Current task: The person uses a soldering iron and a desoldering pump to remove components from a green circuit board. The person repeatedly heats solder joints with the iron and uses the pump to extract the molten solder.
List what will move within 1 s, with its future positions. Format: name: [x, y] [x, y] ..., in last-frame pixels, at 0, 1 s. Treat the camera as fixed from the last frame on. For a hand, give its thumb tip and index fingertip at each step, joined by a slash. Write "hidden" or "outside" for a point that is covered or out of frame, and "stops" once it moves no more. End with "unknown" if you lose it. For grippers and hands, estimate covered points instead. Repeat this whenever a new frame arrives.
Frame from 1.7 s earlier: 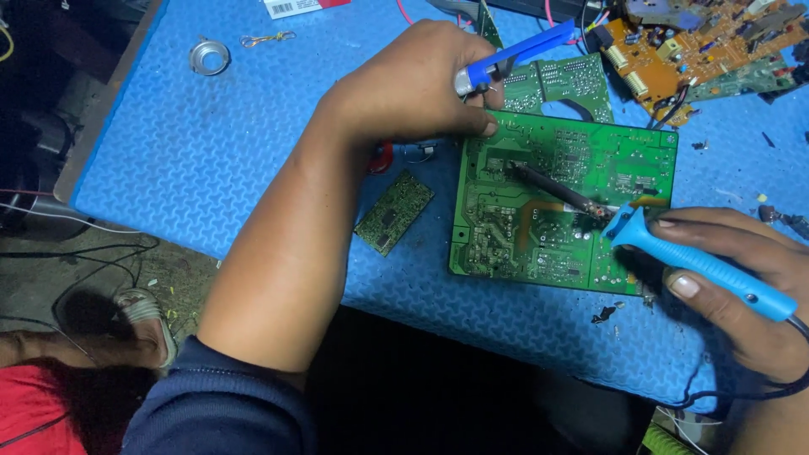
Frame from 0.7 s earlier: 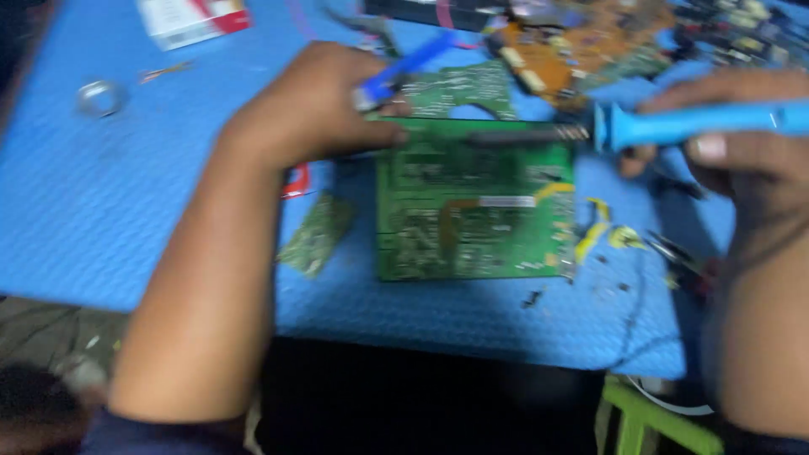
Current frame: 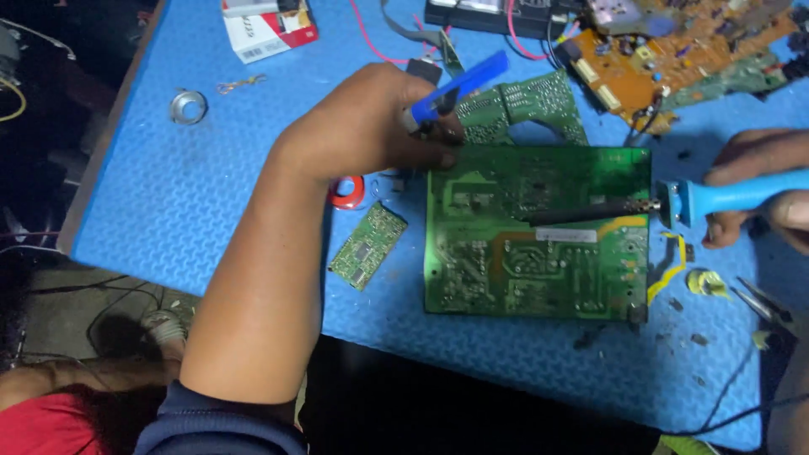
blue-handled soldering iron: [689, 203] [644, 182]
blue and silver desoldering pump: [442, 101] [359, 55]
left hand: [449, 163]/[455, 138] outside/[359, 1]
right hand: [763, 193]/[693, 158] [699, 193]/[655, 157]

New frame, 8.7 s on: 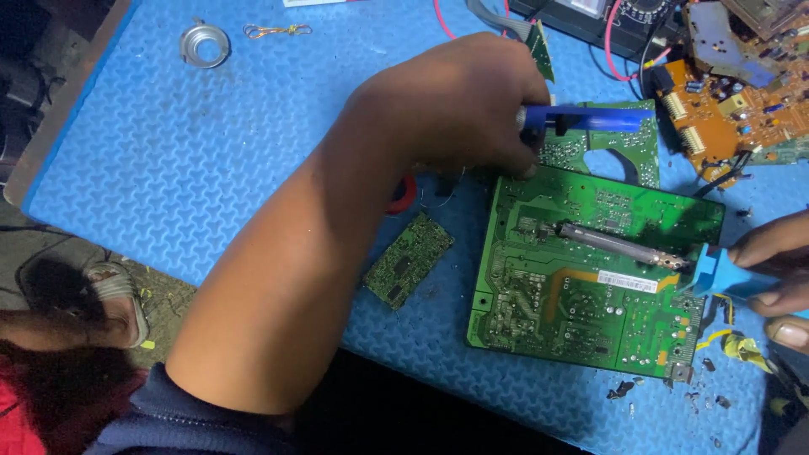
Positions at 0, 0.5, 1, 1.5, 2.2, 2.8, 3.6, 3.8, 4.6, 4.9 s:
blue-handled soldering iron: hidden [700, 275] [706, 270] [717, 277] [705, 274] [694, 281] [695, 292] [698, 293] [702, 290] [709, 292]
blue and silver desoldering pump: [556, 119] outside outside outside [670, 31] [632, 33] [702, 51] [722, 55] [753, 75] [745, 82]
left hand: [520, 170]/[510, 143] outside outside outside/[629, 22] outside/[654, 53] [685, 10]/outside [763, 30]/[727, 42] [782, 51]/[739, 62] outside/[748, 97] [797, 91]/[743, 104]

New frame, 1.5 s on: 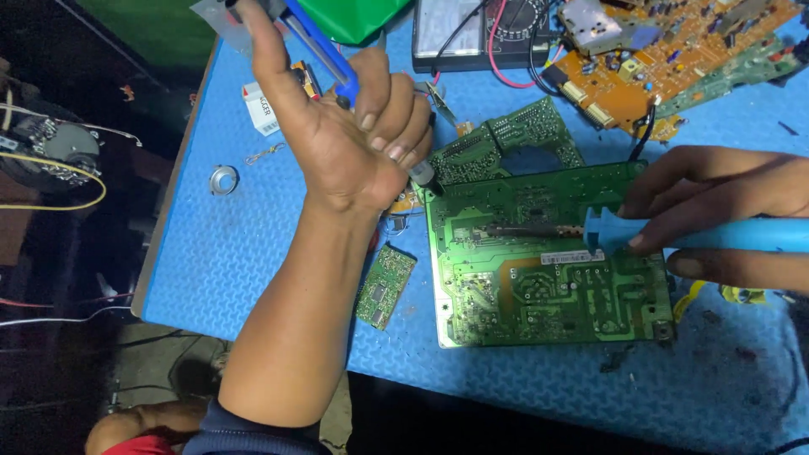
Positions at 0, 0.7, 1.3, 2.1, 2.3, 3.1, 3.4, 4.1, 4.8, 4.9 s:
blue-handled soldering iron: [632, 234] [624, 235] [623, 242] [625, 253] [625, 253] [626, 250] [628, 250] [626, 248] [639, 220] [639, 221]
blue and silver desoldering pump: [348, 88] [397, 107] [425, 94] [450, 97] [457, 98] [475, 104] [482, 107] [503, 120] [443, 127] [447, 131]
left hand: [253, 27]/[352, 121] [370, 58]/[401, 119] [444, 71]/[452, 50] [476, 73]/[471, 83] [488, 83]/[482, 93] [505, 96]/[495, 113] [510, 102]/[502, 116] [529, 138]/[520, 145] [466, 186]/[456, 156] [466, 197]/[457, 165]
right hand: [676, 267]/[634, 248] [669, 272]/[617, 248] [675, 283]/[625, 257] [670, 295]/[620, 274] [672, 296]/[621, 273] [673, 293]/[625, 270] [678, 289]/[624, 271] [671, 286]/[625, 268] [693, 252]/[649, 229] [690, 257]/[645, 231]

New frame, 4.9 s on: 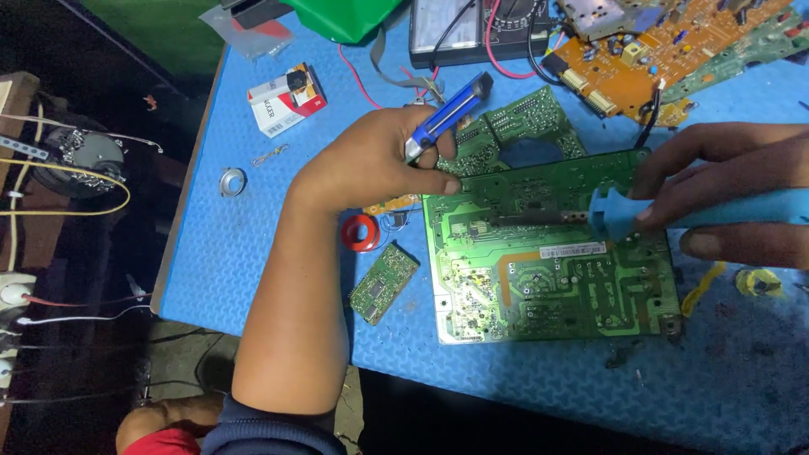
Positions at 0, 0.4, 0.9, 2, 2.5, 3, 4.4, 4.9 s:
blue-handled soldering iron: [635, 212] [625, 221] outside [700, 102] [672, 117] [653, 131] [649, 128] [657, 128]
blue and silver desoldering pump: [435, 128] [437, 132] [373, 54] [512, 209] [527, 175] stops
left hand: [456, 192]/[446, 161] [455, 194]/[448, 163] [438, 67]/[412, 93] [579, 256]/[648, 169] [594, 196]/[613, 174] [596, 201]/[605, 200] [587, 202]/[598, 186] [594, 205]/[580, 211]
right hand: [688, 248]/[641, 222] [677, 253]/[629, 229] outside [655, 215]/[641, 188] [596, 235]/[607, 215] [586, 234]/[588, 236] [586, 231]/[584, 227] [589, 238]/[588, 234]

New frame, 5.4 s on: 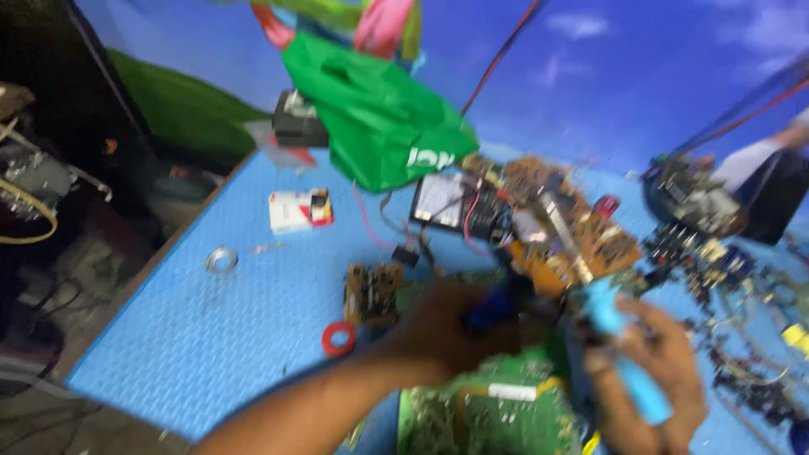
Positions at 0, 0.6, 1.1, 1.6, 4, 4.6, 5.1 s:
blue-handled soldering iron: [604, 313] [560, 361] [544, 354] [545, 356] hidden hidden [542, 375]
blue and silver desoldering pump: [490, 310] [411, 237] [429, 254] [437, 260] [394, 237] [419, 239] [436, 242]
left hand: [522, 338]/[504, 339] [424, 213]/[428, 202] [444, 230]/[444, 229] [451, 237]/[451, 229] [403, 216]/[408, 231] [431, 226]/[433, 225] [447, 234]/[454, 233]
right hand: [594, 362]/[607, 343] [594, 383]/[572, 335] [569, 371]/[552, 337] [570, 371]/[554, 339] unknown

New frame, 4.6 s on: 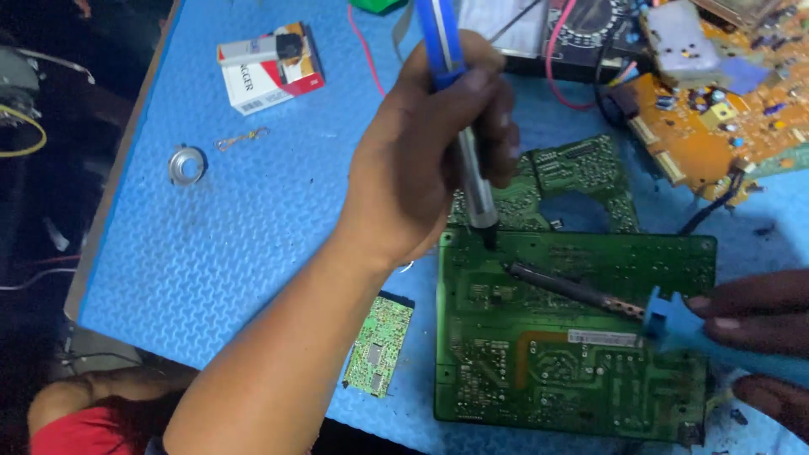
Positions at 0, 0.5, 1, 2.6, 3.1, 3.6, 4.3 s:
blue-handled soldering iron: hidden [683, 327] [692, 328] hidden hidden [673, 330] [668, 350]
blue and silver desoldering pump: [456, 107] [492, 121] [443, 165] [471, 111] [471, 114] [472, 113] [464, 109]
left hand: [480, 75]/[487, 69] [518, 97]/[537, 90] [336, 59]/[427, 197] [511, 136]/[525, 108] [513, 137]/[529, 111] [512, 131]/[530, 107] [508, 121]/[528, 86]

